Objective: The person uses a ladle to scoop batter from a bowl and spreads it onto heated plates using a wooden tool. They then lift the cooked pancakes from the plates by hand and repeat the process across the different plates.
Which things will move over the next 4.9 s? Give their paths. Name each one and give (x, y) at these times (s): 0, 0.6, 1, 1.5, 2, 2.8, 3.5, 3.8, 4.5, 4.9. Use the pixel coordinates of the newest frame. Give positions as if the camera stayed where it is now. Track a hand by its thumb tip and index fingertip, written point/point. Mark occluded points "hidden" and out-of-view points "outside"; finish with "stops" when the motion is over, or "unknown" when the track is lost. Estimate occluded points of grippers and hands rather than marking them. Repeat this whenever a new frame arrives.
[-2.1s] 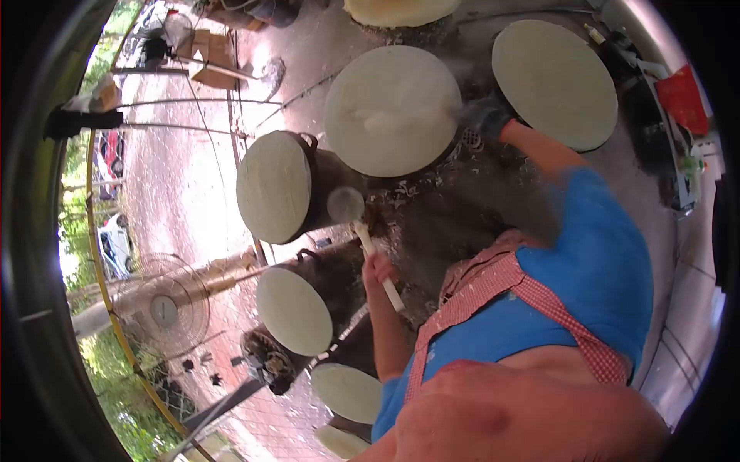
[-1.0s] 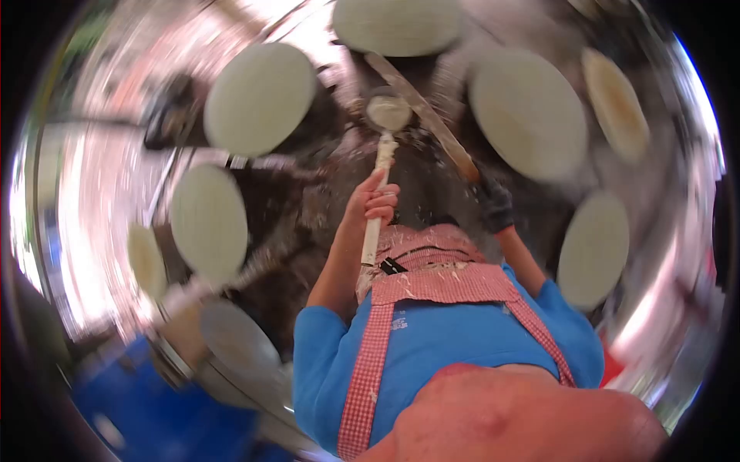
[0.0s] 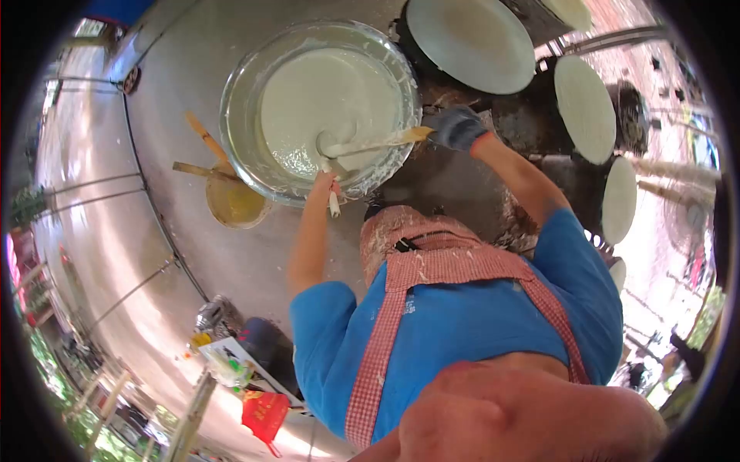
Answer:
metal ladle with pale handle: (327, 169) (326, 101) (317, 105) (463, 79) (501, 18) (428, 44) (416, 79) (417, 85) (404, 157) (408, 172)
long flat wooden spreader: (382, 142) (428, 93) (374, 81) (505, 108) (550, 61) (511, 31) (489, 32) (488, 32) (469, 31) (466, 35)
left hand: (337, 172)/(332, 172) (333, 133)/(337, 145) (325, 157)/(322, 157) (458, 83)/(463, 85) (507, 36)/(497, 32) (428, 84)/(418, 54) (416, 123)/(405, 91) (426, 129)/(411, 98) (431, 180)/(409, 170) (435, 193)/(413, 186)
right hand: (429, 136)/(432, 126) (468, 122)/(467, 101) (443, 127)/(442, 116) (529, 151)/(528, 148) (565, 116)/(569, 103) (519, 57)/(521, 55) (522, 68)/(519, 66) (525, 65)/(519, 63) (518, 47)/(512, 46) (515, 37)/(509, 35)

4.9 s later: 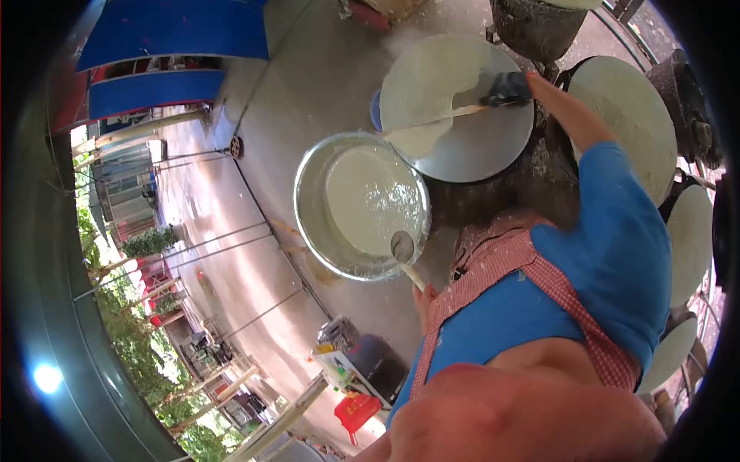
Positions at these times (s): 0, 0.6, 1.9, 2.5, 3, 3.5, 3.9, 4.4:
metal ladle with pale handle: (409, 270) (402, 289) (387, 303) (418, 277) (425, 279) (400, 281) (398, 266) (418, 193)
long flat wooden spreader: (439, 119) (485, 143) (466, 200) (520, 116) (507, 61) (485, 143) (513, 121) (550, 147)
left hand: (430, 286)/(417, 279) (424, 304)/(411, 294) (392, 324)/(397, 309) (424, 303)/(426, 290) (434, 303)/(428, 310) (404, 296)/(400, 305) (399, 277)/(396, 288) (429, 201)/(425, 213)
right hand: (496, 88)/(494, 83) (544, 118)/(539, 108) (497, 216)/(498, 204) (545, 178)/(545, 166) (530, 95)/(530, 99) (514, 182)/(515, 178) (531, 144)/(529, 129) (562, 179)/(565, 169)

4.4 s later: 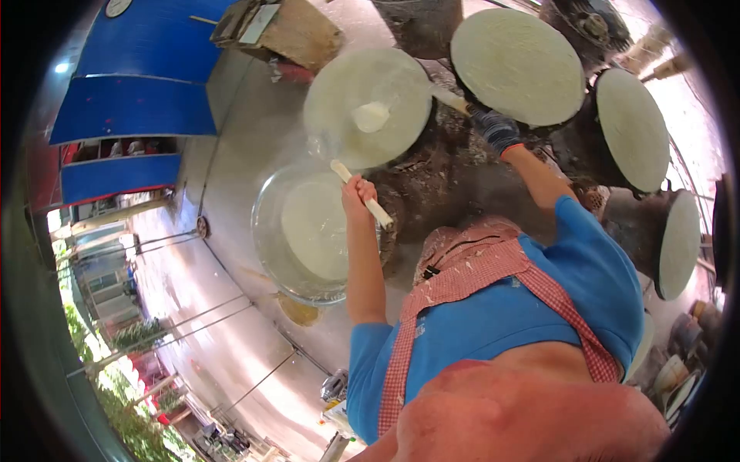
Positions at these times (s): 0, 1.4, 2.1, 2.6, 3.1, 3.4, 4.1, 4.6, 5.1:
metal ladle with pale handle: (341, 171) (632, 247) (624, 303) (588, 374) (575, 388) (577, 379) (604, 308) (620, 318) (626, 346)
long flat wooden spreader: (449, 98) (649, 315) (582, 408) (550, 454) (555, 454) outside outside (619, 427) (621, 401)
large thin round pancake: hidden (522, 432) (522, 432) (522, 432) (521, 444) outside outside outside (613, 441)
left hand: (353, 175)/(354, 187) (614, 262)/(619, 253) (623, 293)/(624, 286) (589, 371)/(587, 374) (574, 384)/(570, 391) (576, 372)/(571, 382) (600, 297)/(601, 297) (616, 315)/(614, 311) (624, 344)/(622, 346)
right hand: (470, 118)/(472, 111) (620, 336)/(618, 336) (551, 400)/(547, 403) (525, 452)/(525, 454) (522, 461)/(523, 461) outside outside outside (601, 421)/(602, 422)

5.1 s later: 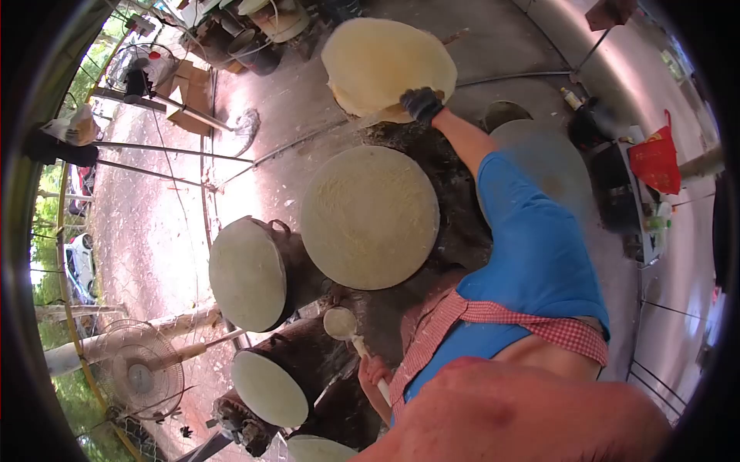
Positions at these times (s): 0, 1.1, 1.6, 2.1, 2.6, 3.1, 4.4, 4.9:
metal ladle with pale handle: (358, 344) (384, 447) (377, 441) (394, 441) (400, 447) (401, 448) hidden hidden
long flat wooden spreader: (368, 120) (306, 362) (323, 408) (306, 412) (303, 421) (302, 438) hidden hidden
large thin round pancake: (387, 66) (381, 81) stops
left hand: (362, 355)/(367, 370) (395, 448)/(402, 452) (390, 443)/(388, 441) (407, 440)/(404, 441) (411, 447)/(402, 444) (412, 448)/(402, 446) unknown
right hand: (408, 100)/(406, 96) (341, 348)/(333, 337) (333, 374)/(329, 369) (313, 392)/(309, 389) (313, 403)/(313, 400) (296, 411)/(288, 409) unknown

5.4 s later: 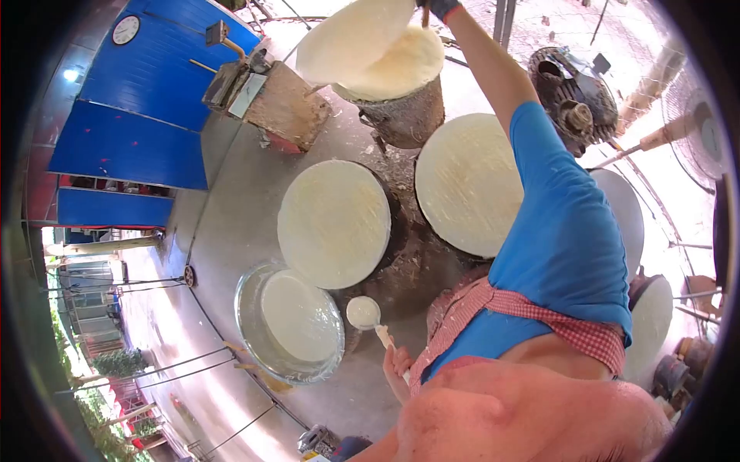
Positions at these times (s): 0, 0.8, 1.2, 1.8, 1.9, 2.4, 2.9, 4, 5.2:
metal ladle with pale handle: hidden (349, 328) (300, 352) (280, 367) (244, 388) (234, 392) (343, 373) (639, 209) (543, 241)
long flat wooden spreader: hidden (375, 54) (295, 305) (312, 350) (285, 361) (274, 360) (401, 359) (627, 265) (645, 263)

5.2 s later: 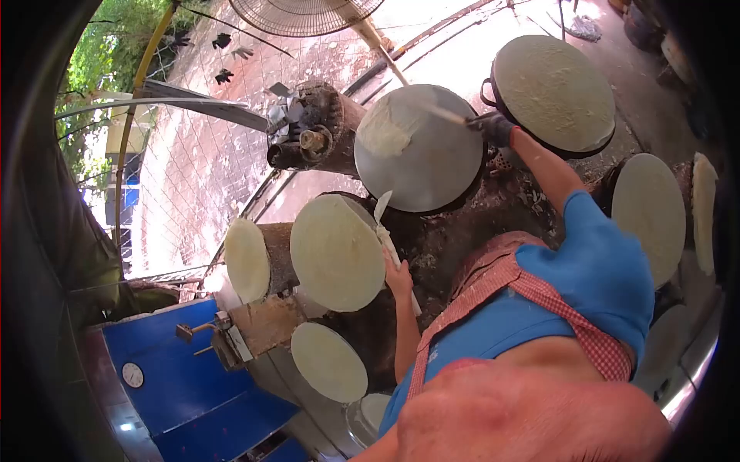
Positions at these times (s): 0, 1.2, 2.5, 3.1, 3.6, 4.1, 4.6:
metal ladle with pale handle: (384, 234) (216, 310) (390, 337) (394, 368) (416, 336) (436, 308) (416, 322)
long flat wooden spreader: (437, 112) (397, 154) (501, 174) (455, 207) (475, 148) (429, 94) (451, 153)
left hand: (404, 263)/(384, 248) (301, 324)/(241, 265) (409, 350)/(400, 341) (412, 391)/(404, 371) (431, 357)/(427, 340) (452, 334)/(448, 320) (426, 339)/(425, 324)
right hand: (468, 128)/(462, 131) (449, 120)/(441, 125) (557, 218)/(552, 213) (488, 225)/(489, 217) (511, 183)/(508, 178) (466, 118)/(469, 114) (489, 184)/(487, 185)

